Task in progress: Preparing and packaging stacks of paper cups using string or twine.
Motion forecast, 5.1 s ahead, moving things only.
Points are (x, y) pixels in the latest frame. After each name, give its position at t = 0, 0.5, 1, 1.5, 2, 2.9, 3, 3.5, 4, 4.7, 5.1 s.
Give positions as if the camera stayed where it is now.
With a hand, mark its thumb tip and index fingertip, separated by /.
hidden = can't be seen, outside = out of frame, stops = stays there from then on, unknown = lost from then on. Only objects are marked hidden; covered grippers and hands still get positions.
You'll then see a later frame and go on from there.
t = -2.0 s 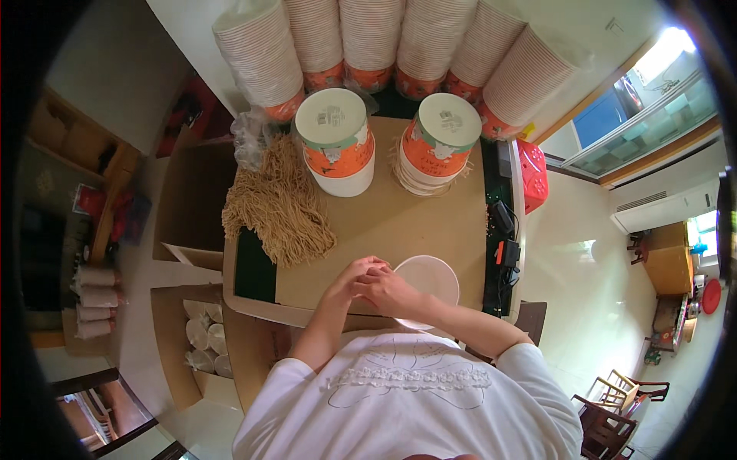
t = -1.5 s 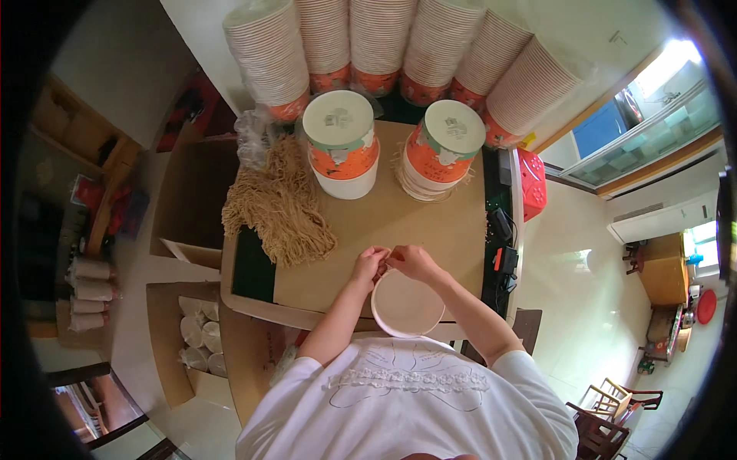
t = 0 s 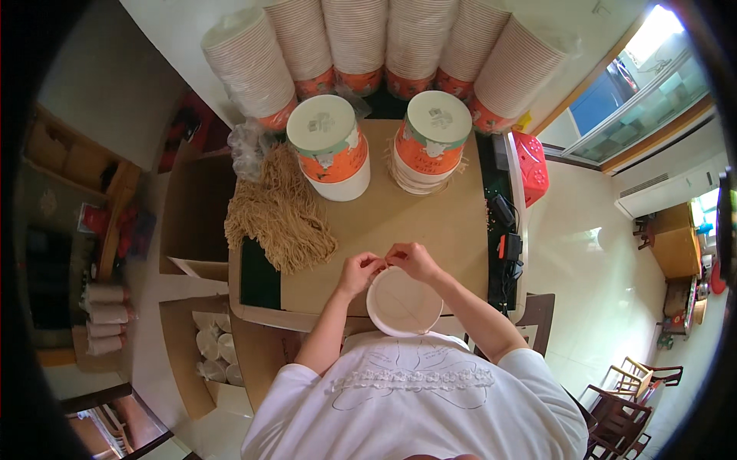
piece of tan twine: (387, 264) (400, 295) (400, 296) (403, 301) (406, 302) (409, 298) (409, 298) (410, 297) (392, 274) (387, 258) (384, 258)
left hand: (381, 261)/(383, 262) (381, 268)/(386, 264) (385, 264)/(385, 263) (376, 259)/(384, 263) (377, 262)/(383, 263) (384, 267)/(384, 263) (383, 265)/(384, 260) (383, 261)/(385, 260) (378, 259)/(381, 259) (380, 251)/(382, 250) (372, 251)/(374, 249)
right hand: (392, 260)/(390, 259) (392, 256)/(389, 255) (393, 259)/(392, 258) (389, 265)/(390, 263) (391, 271)/(388, 264) (392, 265)/(394, 262) (393, 264)/(394, 261) (394, 262)/(395, 259) (394, 280)/(398, 272) (392, 255)/(394, 252) (389, 259)/(394, 256)

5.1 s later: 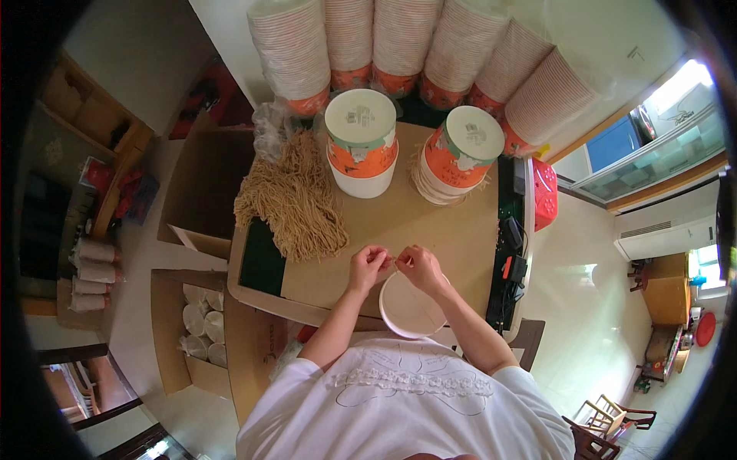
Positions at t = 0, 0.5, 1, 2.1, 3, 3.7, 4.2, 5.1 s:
piece of tan twine: (394, 261) (396, 263) (397, 266) (400, 267) (402, 275) (403, 279) (404, 266) (407, 269)
right hand: (399, 263)/(404, 261) (398, 264)/(401, 261) (401, 264)/(402, 261) (404, 258)/(404, 256) (402, 262)/(404, 260) (404, 262)/(405, 260) (410, 260)/(411, 260) (408, 250)/(406, 253)

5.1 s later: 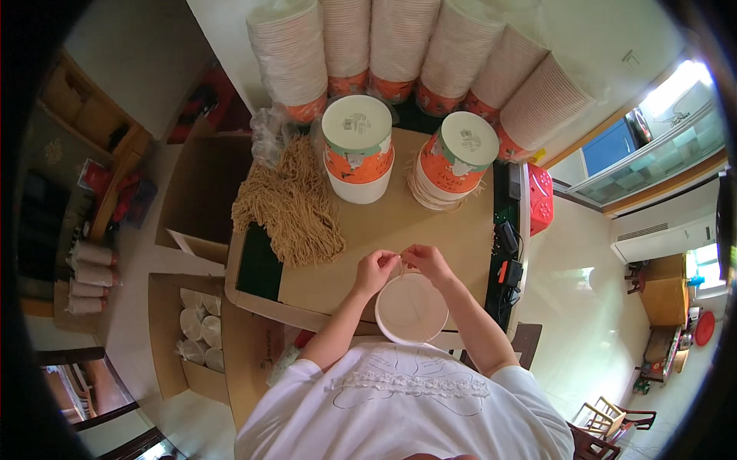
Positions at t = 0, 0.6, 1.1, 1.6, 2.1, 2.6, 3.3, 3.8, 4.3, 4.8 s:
piece of tan twine: (403, 274) (395, 274) (400, 272) (400, 269) (402, 273) (401, 273) (439, 290) (423, 279) (403, 266) (402, 265)
left hand: (393, 256)/(392, 255) (378, 255)/(381, 258) (394, 268)/(395, 268) (398, 259)/(396, 260) (389, 259)/(386, 261) (394, 259)/(391, 260) (379, 272)/(382, 274) (387, 271)/(387, 277) (379, 282)/(382, 282) (386, 281)/(385, 279)
right hand: (405, 256)/(402, 258) (401, 270)/(400, 269) (407, 271)/(405, 275) (402, 264)/(400, 271) (409, 273)/(409, 278) (407, 275)/(407, 278) (435, 285)/(434, 279) (422, 288)/(420, 284) (405, 255)/(400, 254) (404, 250)/(398, 251)

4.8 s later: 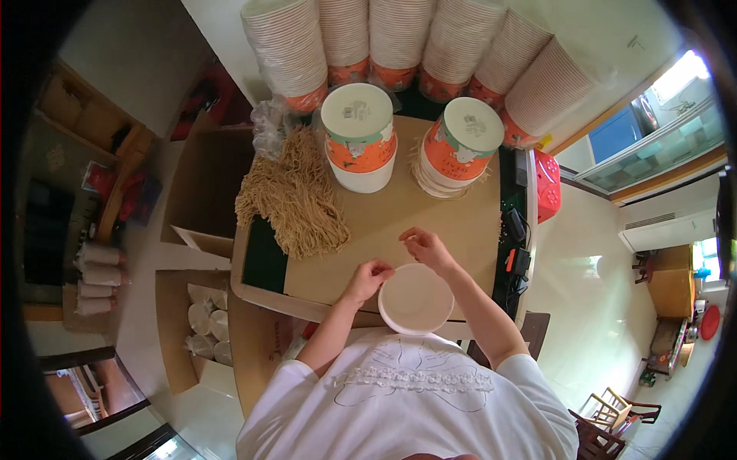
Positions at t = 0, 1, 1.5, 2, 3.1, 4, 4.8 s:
orange and white paper bucket: (416, 299) (426, 296) (429, 293) (431, 299) (423, 296) (482, 191) (486, 119)
piece of tan twine: (408, 254) (445, 259) (427, 255) (428, 251) hidden hidden hidden
left hand: (392, 271)/(391, 269) (390, 275)/(393, 278) (389, 270)/(391, 274) (396, 271)/(399, 277) (397, 284)/(393, 282) (393, 254)/(385, 226) (388, 259)/(382, 243)
right hand: (410, 239)/(403, 240) (423, 242)/(420, 235) (429, 248)/(429, 247) (433, 241)/(431, 239) (442, 245)/(438, 236) (540, 207)/(545, 182) (520, 145)/(515, 129)

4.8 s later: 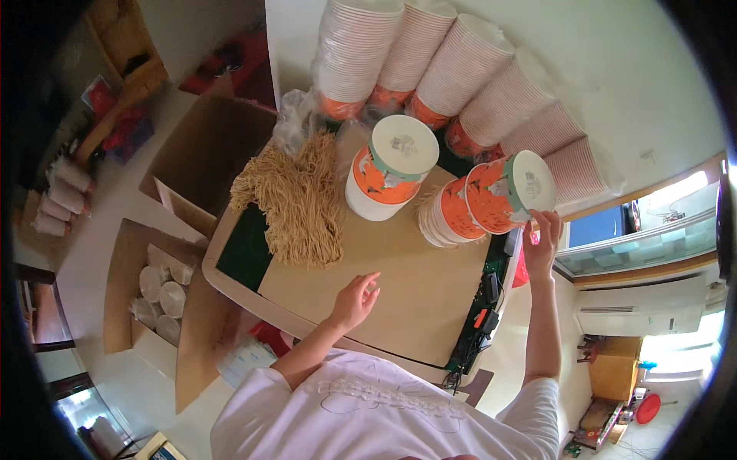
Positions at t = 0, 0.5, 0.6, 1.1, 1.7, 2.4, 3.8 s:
orange and white paper bucket: (509, 193) (495, 196) (493, 197) (485, 200) stops
orange and white paper bucket: (396, 158) (396, 158) (396, 158) (396, 158) (396, 158) (396, 158) (393, 139)
right hand: (532, 225)/(535, 212) (512, 227)/(514, 211) (511, 228)/(511, 212) (503, 230)/(504, 215) (493, 234)/(498, 212) (481, 235)/(481, 217) (426, 179)/(420, 181)

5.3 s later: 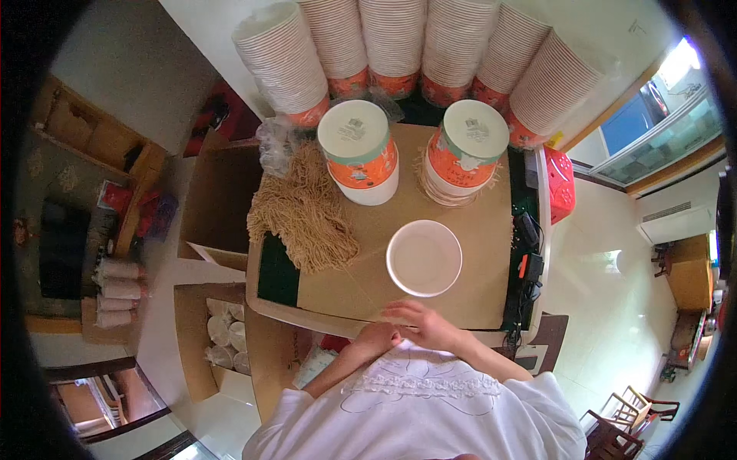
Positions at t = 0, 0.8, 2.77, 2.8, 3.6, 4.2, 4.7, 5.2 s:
orange and white paper bucket: (424, 258) (427, 262) (434, 287) (435, 287) (447, 285) (443, 305) stops
piece of tan twine: (386, 321) (493, 278) (407, 272) (407, 272) (395, 295) (417, 270) (423, 262) (428, 260)
left hand: (397, 335)/(396, 333) (423, 230)/(426, 223) (394, 275)/(399, 266) (395, 275)/(400, 266) (396, 271)/(400, 274) (412, 262)/(414, 263) (427, 266)/(428, 264) (428, 265)/(426, 267)
right hand: (403, 326)/(394, 313) (499, 280)/(499, 285) (408, 273)/(407, 270) (408, 273)/(407, 270) (387, 335)/(380, 323) (424, 270)/(425, 266) (429, 259)/(430, 257) (431, 251)/(437, 256)

